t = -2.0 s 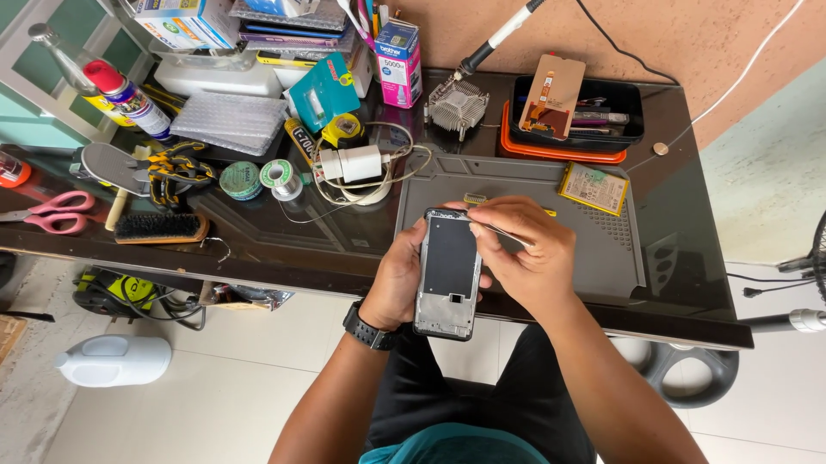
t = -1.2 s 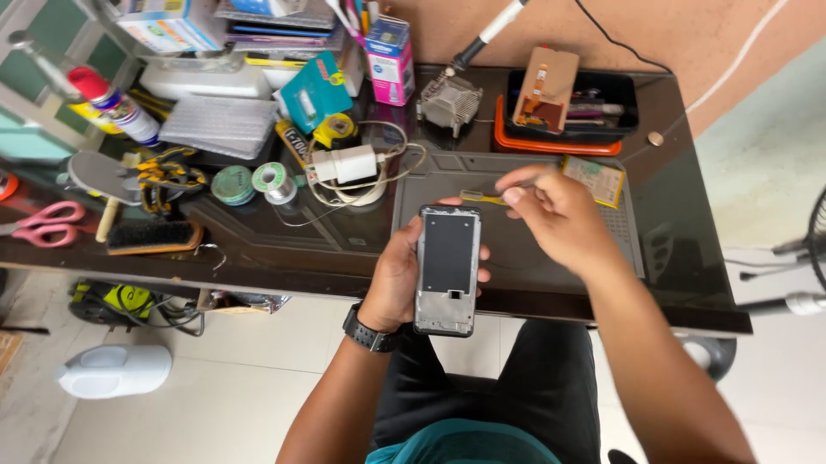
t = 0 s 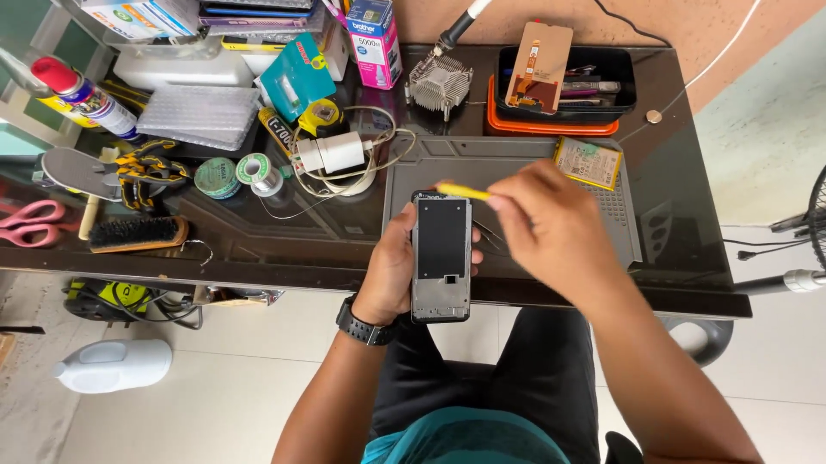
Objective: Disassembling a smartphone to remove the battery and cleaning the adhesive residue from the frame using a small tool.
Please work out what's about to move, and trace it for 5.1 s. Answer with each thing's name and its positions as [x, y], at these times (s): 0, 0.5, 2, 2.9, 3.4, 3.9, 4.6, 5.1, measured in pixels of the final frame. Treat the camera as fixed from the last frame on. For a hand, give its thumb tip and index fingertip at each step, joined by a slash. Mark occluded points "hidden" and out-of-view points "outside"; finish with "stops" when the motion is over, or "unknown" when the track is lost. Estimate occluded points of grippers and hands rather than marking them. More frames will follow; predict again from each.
yellow toothbrush: [483, 196] [505, 180] [508, 198] [460, 222] [464, 218] [489, 226] [450, 223] [518, 195]
left hand: [412, 206]/[455, 187] [409, 208]/[452, 185] [407, 220]/[451, 187] [402, 216]/[443, 179] [408, 212]/[448, 174] [402, 226]/[448, 190] [398, 222]/[434, 185] [381, 211]/[436, 187]
right hand: [496, 195]/[492, 201] [518, 177]/[509, 180] [526, 197]/[515, 198] [477, 222]/[470, 230] [478, 218]/[473, 228] [501, 228]/[485, 213] [475, 232]/[452, 222] [520, 202]/[516, 192]

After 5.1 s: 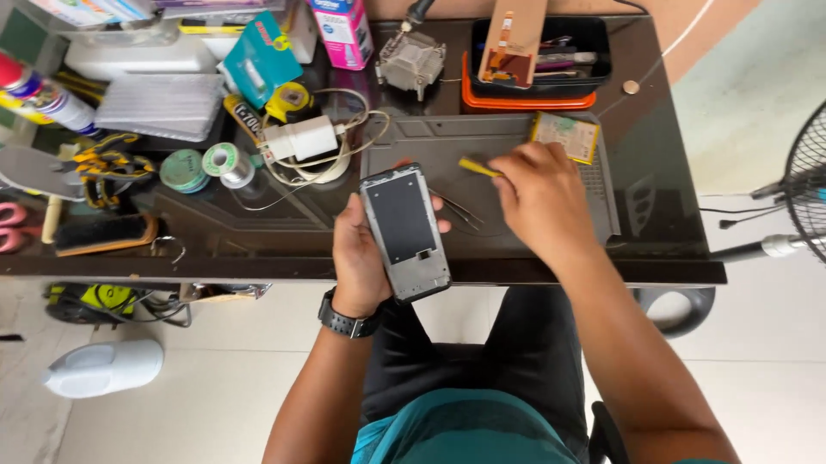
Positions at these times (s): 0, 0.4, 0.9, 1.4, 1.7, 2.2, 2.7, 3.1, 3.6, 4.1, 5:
smartphone frame: [405, 233] [400, 223] [392, 227] [387, 229] [386, 232] [389, 232] [393, 231] [393, 228] [395, 229] [396, 226] [409, 235]
metal tweezers: [457, 210] [450, 162] [361, 221] [361, 213] [358, 212] [360, 210] [363, 209] [362, 206] [368, 204] [367, 202] [455, 196]
left hand: [353, 196]/[410, 169] [332, 190]/[398, 165] [327, 197]/[390, 156] [321, 191]/[386, 172] [320, 187]/[383, 177] [324, 184]/[384, 176] [324, 182]/[384, 174] [327, 187]/[386, 176] [326, 181]/[385, 171] [326, 182]/[386, 169] [344, 184]/[410, 159]
right hand: [498, 181]/[494, 170] [463, 180]/[457, 142] [409, 222]/[376, 207] [395, 216]/[372, 204] [395, 214]/[373, 203] [397, 213]/[373, 202] [391, 207]/[371, 200] [391, 205]/[371, 200] [394, 203]/[376, 195] [392, 202]/[373, 193] [466, 202]/[461, 193]

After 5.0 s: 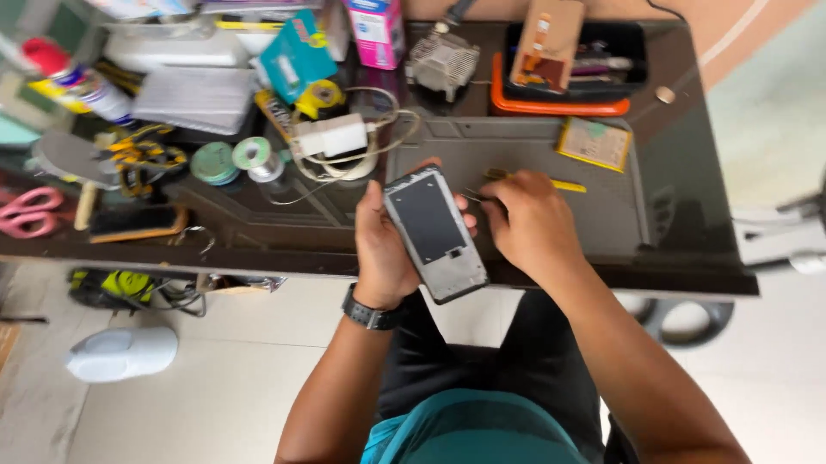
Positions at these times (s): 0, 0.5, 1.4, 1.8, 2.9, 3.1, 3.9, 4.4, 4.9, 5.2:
yellow toothbrush: [538, 182] [526, 177] [443, 201] [451, 259] [526, 271] [481, 295] [514, 233] [491, 171] [498, 150] [521, 172]
left hand: [374, 181]/[439, 159] [388, 184]/[464, 181] [366, 184]/[441, 189] [376, 174]/[446, 170] [363, 193]/[440, 177] [360, 193]/[435, 176] [354, 196]/[431, 176] [371, 193]/[453, 186] stops
right hand: [491, 204]/[486, 194] [539, 185]/[537, 176] [458, 197]/[447, 203] [459, 242]/[450, 250] [537, 272]/[523, 268] [483, 293]/[480, 298] [522, 236]/[514, 230] [504, 168]/[494, 168] [511, 152]/[499, 145] [529, 170]/[520, 166]

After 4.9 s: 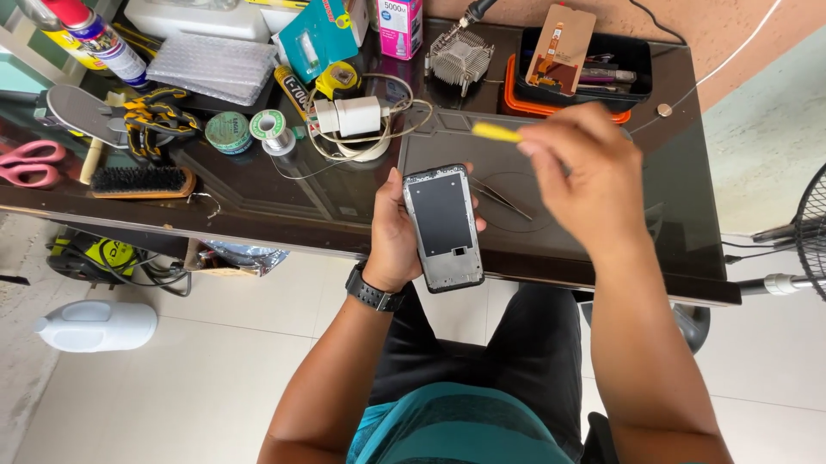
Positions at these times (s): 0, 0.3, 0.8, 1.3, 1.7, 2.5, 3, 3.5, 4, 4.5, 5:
smartphone frame: [444, 228] [443, 227] [439, 219] [405, 188] [405, 187] [391, 191] stops
metal tweezers: [501, 198] [501, 198] [502, 193] [498, 177] [510, 191] [507, 220] [505, 222] [500, 225] [495, 227] [488, 232] [478, 237]
yellow toothbrush: [519, 138] [532, 168] [536, 162] stops
left hand: [393, 170]/[469, 169] [396, 171]/[473, 165] [390, 173]/[454, 149] [335, 164]/[412, 132] [331, 184]/[415, 142] [317, 200]/[417, 162] [319, 199]/[419, 162] stops
right hand: [531, 140]/[520, 133] [540, 167]/[531, 162] [515, 194]/[504, 180] [507, 188]/[515, 185] [496, 196]/[496, 190] [479, 224]/[486, 216] [475, 227]/[482, 219] [472, 229]/[476, 225] [469, 229]/[472, 228] [462, 236]/[465, 231] [454, 242]/[455, 242]

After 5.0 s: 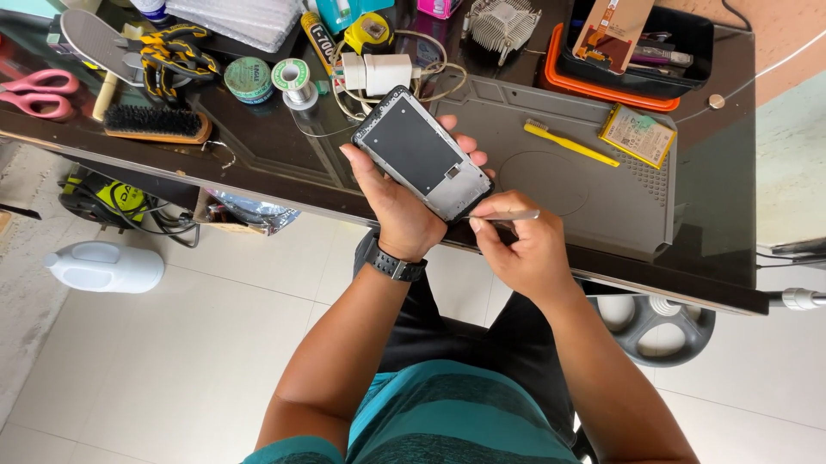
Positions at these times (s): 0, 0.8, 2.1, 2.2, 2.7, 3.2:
metal tweezers: [503, 215] [496, 218] [551, 174] [531, 170] stops
yellow toothbrush: [572, 144] [572, 144] [572, 144] [572, 144] [564, 152] [482, 218]
left hand: [345, 150]/[452, 124] [345, 149]/[451, 124] [346, 156]/[445, 121] [357, 155]/[448, 124] [350, 150]/[443, 117] [336, 154]/[426, 116]
right hand: [477, 218]/[478, 217] [473, 221]/[472, 221] [538, 183]/[547, 169] [558, 156]/[554, 156] [581, 155]/[569, 153] [488, 222]/[484, 222]

